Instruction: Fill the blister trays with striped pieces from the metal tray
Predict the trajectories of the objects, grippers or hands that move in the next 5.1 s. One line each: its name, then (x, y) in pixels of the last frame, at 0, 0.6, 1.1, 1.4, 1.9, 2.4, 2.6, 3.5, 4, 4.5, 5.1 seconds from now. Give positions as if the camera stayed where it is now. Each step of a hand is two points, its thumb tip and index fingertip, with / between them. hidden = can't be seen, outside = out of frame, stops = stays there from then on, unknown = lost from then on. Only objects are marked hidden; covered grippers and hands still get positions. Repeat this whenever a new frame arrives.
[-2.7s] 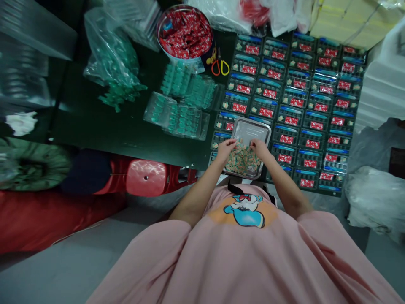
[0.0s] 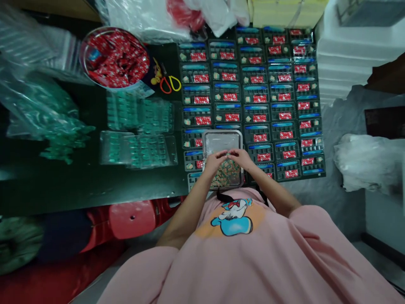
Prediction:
small striped piece: (228, 154) (251, 140) stops
left hand: (229, 157)/(227, 152) (227, 155)/(226, 151) (224, 158)/(224, 153) (223, 158)/(223, 154) (221, 159)/(220, 155) (209, 163)/(210, 158) (210, 165)/(211, 160) (210, 162)/(214, 158) (213, 161)/(213, 161) (214, 160)/(215, 159) (211, 162)/(210, 160)
right hand: (228, 157)/(227, 155) (251, 140)/(252, 140) (249, 138)/(249, 138) (250, 139)/(251, 139) (250, 138)/(249, 139) (223, 156)/(221, 154) (220, 155)/(219, 153) (221, 154)/(219, 153) (222, 157)/(225, 156) (215, 160)/(219, 157) (225, 160)/(223, 157)

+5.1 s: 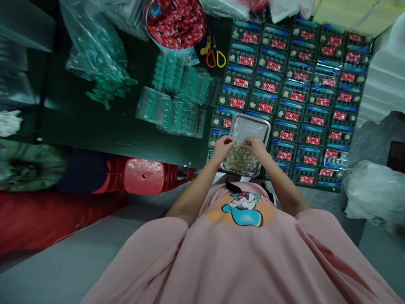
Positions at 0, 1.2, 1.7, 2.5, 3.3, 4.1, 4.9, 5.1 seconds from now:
small striped piece: hidden (242, 145) (246, 141) (302, 156) stops
left hand: (234, 143)/(233, 141) (240, 146)/(239, 143) (246, 144)/(242, 142) (260, 145)/(257, 142) stops
right hand: (246, 146)/(245, 143) (242, 146)/(244, 144) (245, 144)/(246, 140) (301, 157)/(301, 157) (300, 156)/(299, 156) (300, 156)/(300, 157) (304, 159)/(301, 159) (303, 158)/(301, 159)

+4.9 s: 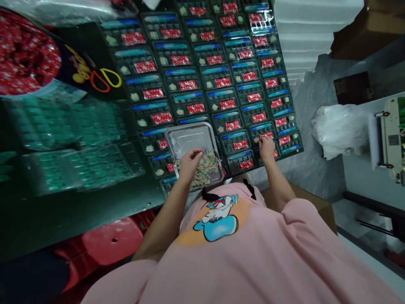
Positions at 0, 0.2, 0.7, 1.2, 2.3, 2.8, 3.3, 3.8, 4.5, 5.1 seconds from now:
left hand: (203, 154)/(202, 151) (203, 154)/(203, 151) (202, 154)/(202, 152) (194, 157)/(195, 154) (205, 160)/(208, 159) (203, 160)/(206, 158) (194, 162)/(195, 160) (193, 163)/(193, 162) (196, 160)/(197, 158) (191, 162)/(190, 161)
right hand: (260, 141)/(259, 141) (259, 140)/(259, 142) (260, 142)/(257, 139) (259, 143)/(255, 141) (212, 149)/(213, 149) (212, 152)/(209, 151) (211, 155)/(211, 154) (210, 155)/(209, 154) (197, 160)/(200, 157) (209, 159)/(208, 157)

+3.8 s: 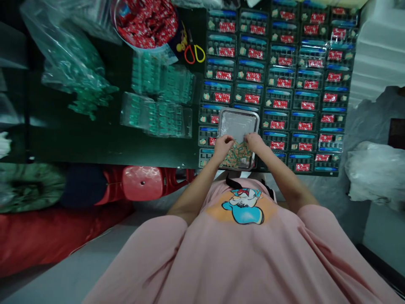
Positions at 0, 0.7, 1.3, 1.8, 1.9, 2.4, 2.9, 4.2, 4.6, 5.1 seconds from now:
small striped piece: hidden hidden hidden hidden hidden hidden (234, 141) (281, 140) (313, 131) (295, 123)
left hand: (233, 143)/(234, 141) (238, 141)/(238, 139) (234, 140)/(232, 139) (230, 141)/(228, 140) (230, 141)/(227, 140) (229, 142)/(227, 141) (232, 142)/(230, 141) (246, 142)/(244, 140) (242, 139)/(239, 137) (240, 138)/(237, 137)
right hand: (247, 142)/(246, 141) (239, 141)/(241, 139) (244, 145)/(243, 143) (243, 146)/(240, 145) (242, 148)/(239, 146) (240, 147)/(239, 146) (234, 144)/(236, 143) (277, 140)/(277, 141) (309, 131)/(309, 133) (291, 124)/(292, 124)

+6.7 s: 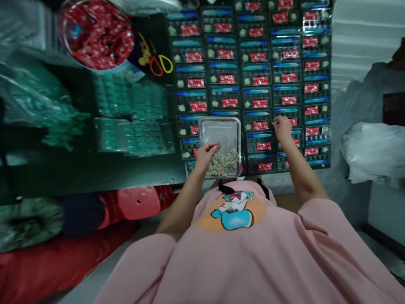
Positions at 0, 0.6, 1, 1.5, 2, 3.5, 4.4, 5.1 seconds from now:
small striped piece: hidden hidden (223, 150) (220, 150) (219, 149) (213, 145) stops
left hand: (217, 147)/(217, 145) (217, 153)/(220, 150) (222, 154)/(222, 149) (221, 153)/(219, 148) (216, 150)/(212, 149) (215, 145)/(213, 144) (213, 145)/(212, 143) (215, 148)/(215, 144)
right hand: (272, 125)/(270, 123) (235, 155)/(233, 152) (223, 153)/(225, 151) (219, 154)/(221, 150) (220, 149)/(222, 147) (213, 148)/(217, 146) stops

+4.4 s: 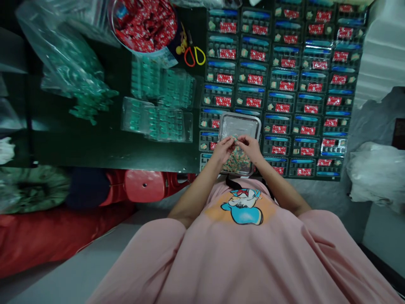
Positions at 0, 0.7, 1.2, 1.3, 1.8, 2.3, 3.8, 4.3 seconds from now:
small striped piece: (235, 140) (236, 141) (234, 142) (234, 142) (234, 144) (233, 144) (300, 106) (296, 106)
right hand: (235, 142)/(236, 141) (237, 141)/(236, 140) (235, 145)/(233, 140) (235, 146)/(233, 140) (236, 147)/(233, 142) (235, 147)/(234, 143) (300, 106)/(300, 105) (298, 107)/(297, 105)

